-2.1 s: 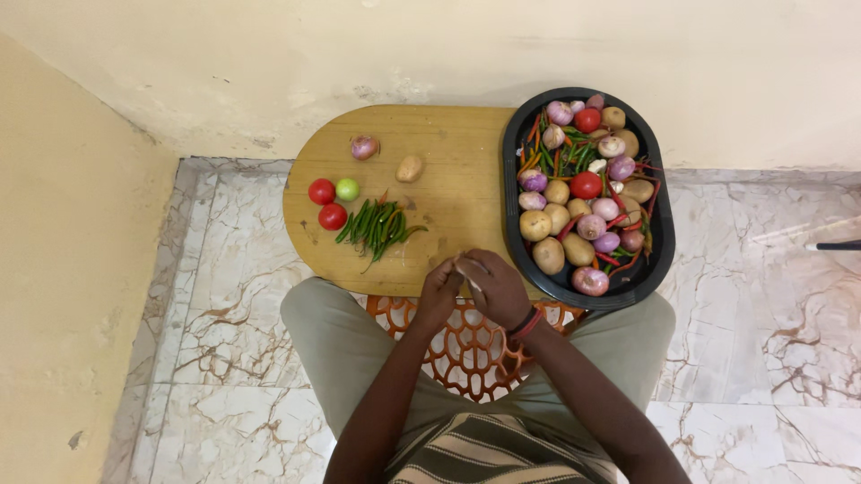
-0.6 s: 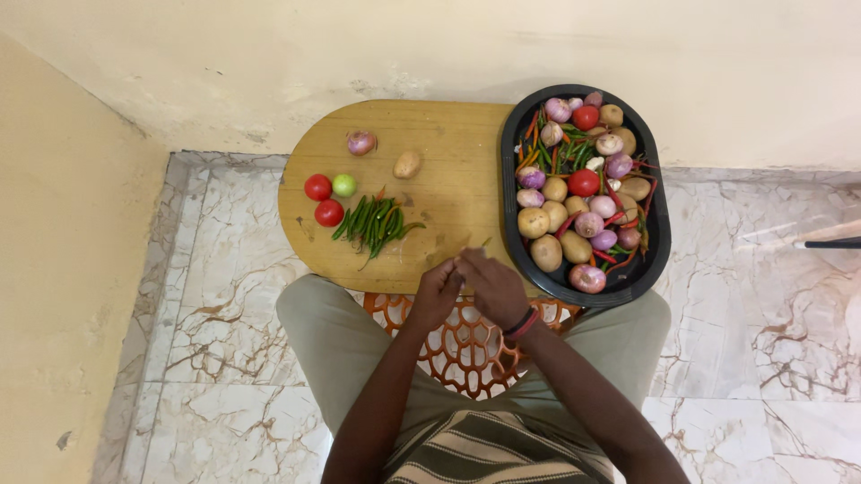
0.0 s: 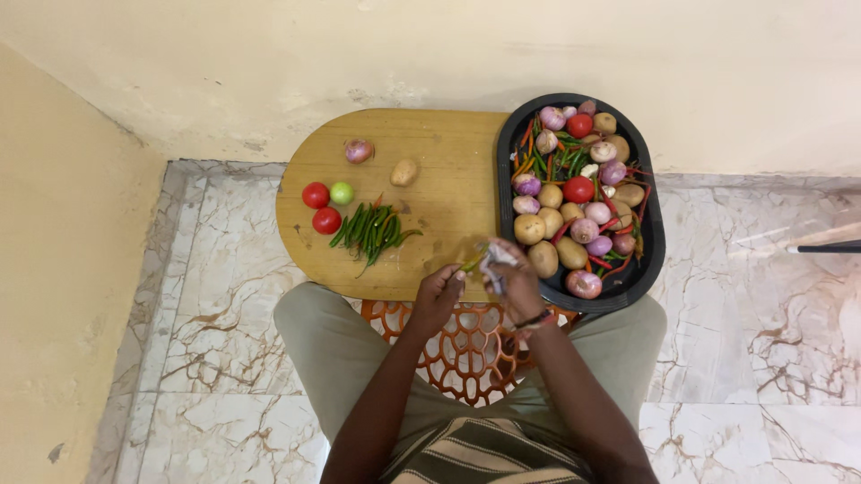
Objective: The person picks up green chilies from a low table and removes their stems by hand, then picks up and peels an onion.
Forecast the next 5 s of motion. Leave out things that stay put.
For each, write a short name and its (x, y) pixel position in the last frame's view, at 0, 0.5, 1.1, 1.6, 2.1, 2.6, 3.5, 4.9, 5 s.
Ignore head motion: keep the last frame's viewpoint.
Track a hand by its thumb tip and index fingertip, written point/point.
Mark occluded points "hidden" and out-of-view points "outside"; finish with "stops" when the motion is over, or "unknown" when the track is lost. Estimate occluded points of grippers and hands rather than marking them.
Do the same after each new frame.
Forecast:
small grayish-white cloth: (494, 266) (487, 274) (503, 272) (466, 283) (485, 274) (483, 282) (493, 272) (492, 272) (511, 267)
left hand: (463, 274)/(473, 273) (466, 280)/(468, 287) (454, 272)/(454, 294) (451, 277)/(459, 297) (456, 274)/(450, 299) stops
right hand: (496, 262)/(494, 240) (481, 277)/(478, 249) (498, 280)/(505, 246) (464, 292)/(453, 273) (489, 274)/(481, 257) (482, 282)/(473, 250) (487, 281)/(480, 245) (492, 274)/(486, 255) (505, 269)/(508, 241)

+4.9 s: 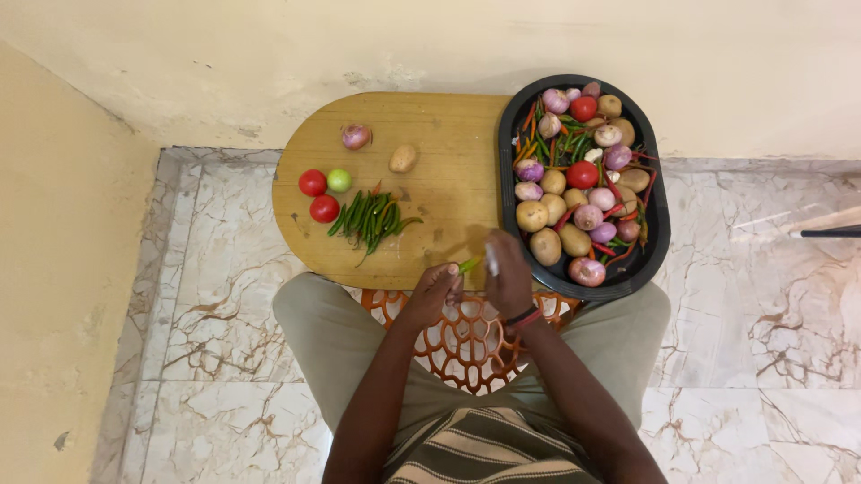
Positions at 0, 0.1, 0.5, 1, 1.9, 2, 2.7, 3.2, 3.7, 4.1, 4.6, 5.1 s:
green chili: (471, 263) (472, 266) (474, 279) (460, 284) (435, 261) (435, 262) (428, 272) (424, 270) (419, 269) (402, 268) (384, 260) (364, 217)
small grayish-white cloth: (491, 261) (511, 255) (491, 275) (473, 293) (455, 276) (457, 274) (469, 258) (420, 268) (448, 279) (439, 300) (437, 310) (483, 283)
left hand: (453, 268)/(450, 289) (452, 270)/(451, 292) (474, 289)/(468, 290) (455, 259)/(465, 255) (414, 244)/(428, 241) (412, 247)/(428, 244) (397, 250)/(411, 266) (406, 241)/(428, 232) (393, 234)/(416, 227) (374, 236)/(394, 231) (356, 236)/(375, 229) (342, 189)/(340, 183)
right hand: (492, 263)/(485, 243) (504, 258)/(507, 229) (481, 266)/(477, 258) (460, 304)/(456, 292) (468, 291)/(447, 270) (464, 277)/(446, 254) (471, 269)/(460, 242) (426, 273)/(410, 249) (451, 286)/(432, 260) (441, 303)/(423, 283) (442, 315)/(425, 293) (487, 290)/(478, 269)

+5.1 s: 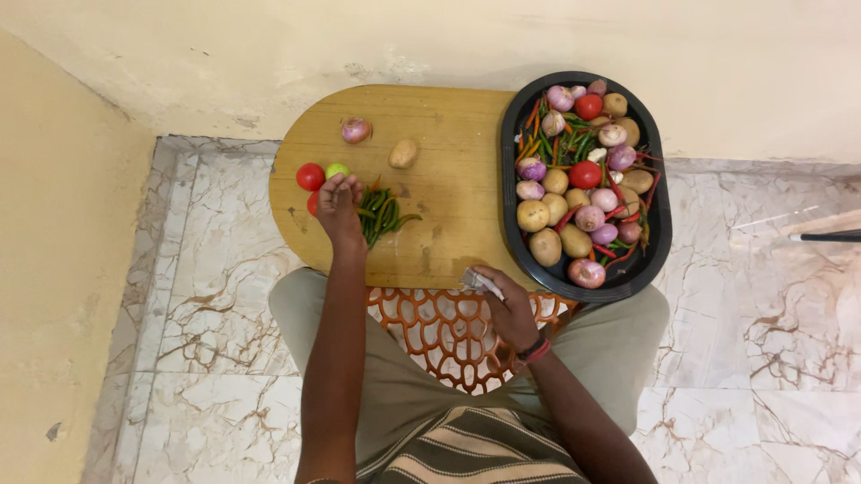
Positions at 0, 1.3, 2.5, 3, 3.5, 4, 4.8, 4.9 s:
small grayish-white cloth: (482, 282) (549, 236) (457, 252) (456, 258) (477, 246) (478, 255) (468, 270) (483, 261)
pink onion: (589, 218) (532, 228) (444, 245) (447, 253) (466, 261) (467, 256) (449, 244) (450, 244)
left hand: (341, 184)/(339, 178) (452, 257)/(451, 241) (452, 255)/(442, 230) (449, 255)/(451, 241) (471, 273)/(469, 243) (465, 265)/(461, 238) (457, 258)/(444, 230) (459, 258)/(441, 232)
right hand: (485, 290)/(477, 269) (520, 239)/(541, 216) (462, 261)/(463, 229) (459, 272)/(453, 242) (473, 252)/(463, 234) (471, 260)/(473, 233) (466, 273)/(465, 247) (475, 268)/(471, 245)

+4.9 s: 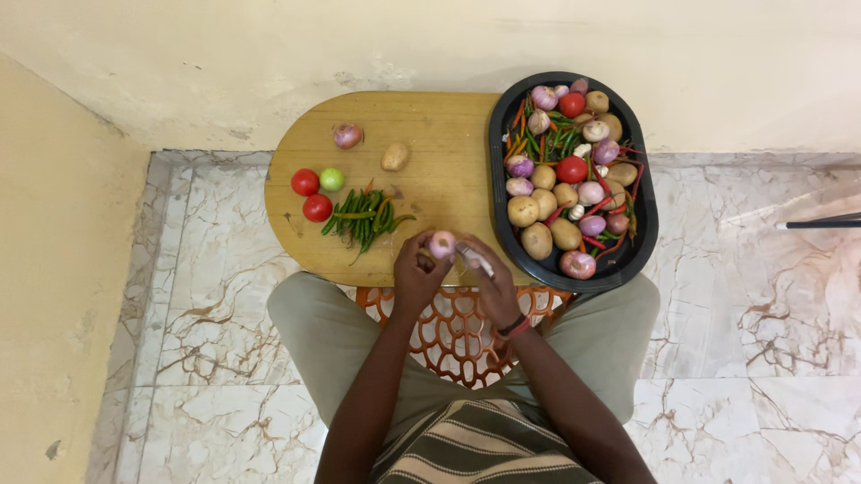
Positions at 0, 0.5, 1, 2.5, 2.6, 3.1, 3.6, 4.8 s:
small grayish-white cloth: (475, 259) (465, 269) (458, 280) (492, 265) (495, 265) (491, 271) (477, 262) (452, 247)
pink onion: (441, 243) (445, 251) (451, 248) (461, 270) (463, 269) (458, 271) (458, 255) (438, 242)
left hand: (452, 258)/(433, 233) (454, 266)/(439, 239) (456, 261)/(441, 233) (475, 286)/(466, 251) (474, 284)/(467, 248) (472, 290)/(465, 247) (461, 265)/(458, 241) (445, 251)/(441, 236)
right hand: (467, 266)/(462, 244) (462, 275)/(456, 250) (453, 290)/(442, 271) (477, 264)/(478, 256) (484, 260)/(484, 251) (476, 273)/(476, 258) (471, 268)/(465, 244) (451, 253)/(450, 225)

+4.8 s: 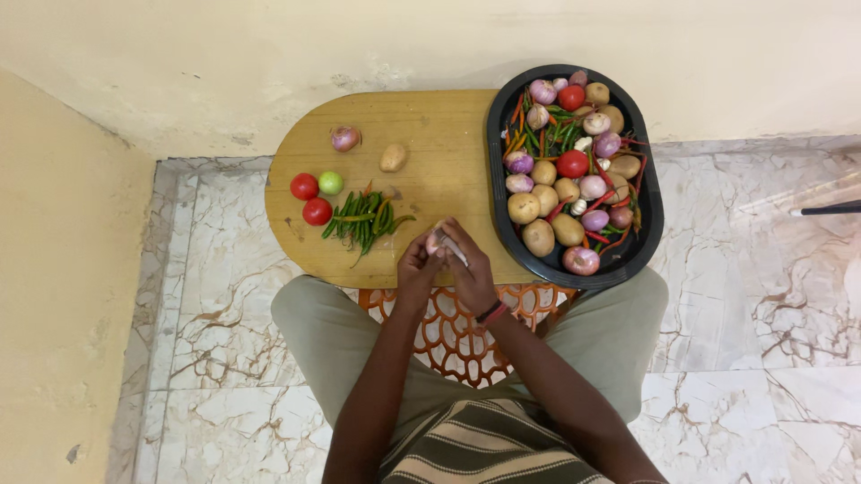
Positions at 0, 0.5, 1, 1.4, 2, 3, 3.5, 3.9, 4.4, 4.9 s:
small grayish-white cloth: (451, 246) (465, 234) (469, 259) (452, 262) (451, 263) (467, 246) (463, 240) (473, 231) (454, 260) (466, 246)
left hand: (444, 251)/(440, 235) (451, 257)/(442, 236) (440, 250)/(433, 233) (442, 255)/(437, 234) (445, 256)/(438, 234) (435, 249)/(437, 236) (437, 253)/(433, 233) (438, 252)/(433, 236) (430, 250)/(420, 234) (425, 245)/(413, 224)
right hand: (450, 253)/(448, 224) (473, 240)/(467, 212) (469, 269)/(456, 243) (456, 268)/(448, 242) (458, 260)/(448, 241) (473, 254)/(465, 230) (467, 252)/(466, 225) (478, 244)/(465, 221) (457, 269)/(442, 252) (472, 256)/(460, 238)

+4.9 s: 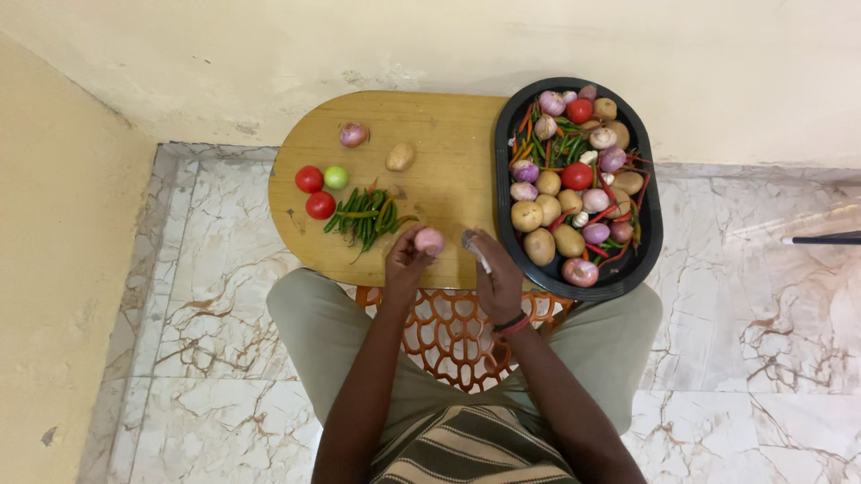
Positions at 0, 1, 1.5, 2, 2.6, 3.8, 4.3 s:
small grayish-white cloth: (475, 249) (456, 266) (458, 276) (458, 283) (458, 272) (483, 256) (496, 261)
pink onion: (429, 241) (427, 250) (426, 244) (432, 251) (444, 249) (462, 255) (451, 256)
left hand: (432, 245)/(420, 224) (411, 239)/(426, 234) (408, 238)/(419, 227) (433, 249)/(436, 237) (444, 256)/(443, 238) (457, 258)/(458, 244) (453, 260)/(444, 243)
right hand: (480, 260)/(470, 241) (461, 272)/(446, 254) (463, 289)/(449, 273) (457, 287)/(454, 272) (468, 277)/(458, 261) (482, 258)/(481, 240) (496, 267)/(492, 250)

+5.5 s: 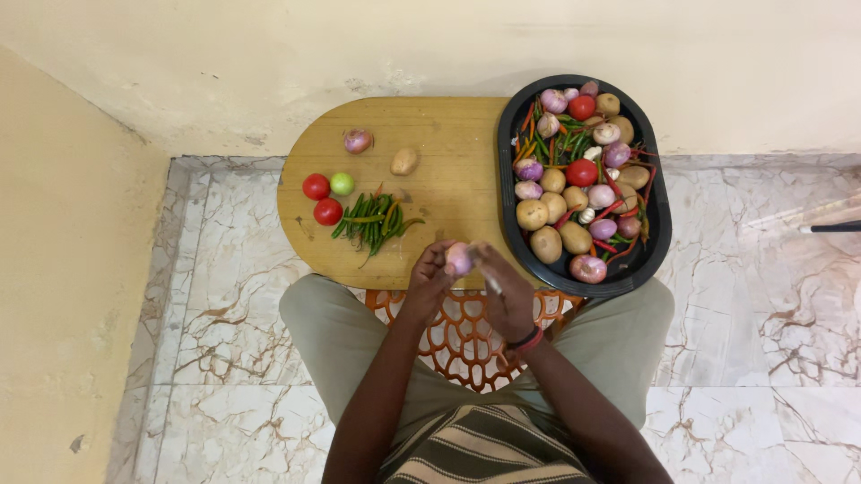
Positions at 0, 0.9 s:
pink onion: (459, 258) (446, 246)
left hand: (452, 262)/(455, 244) (444, 260)/(436, 231)

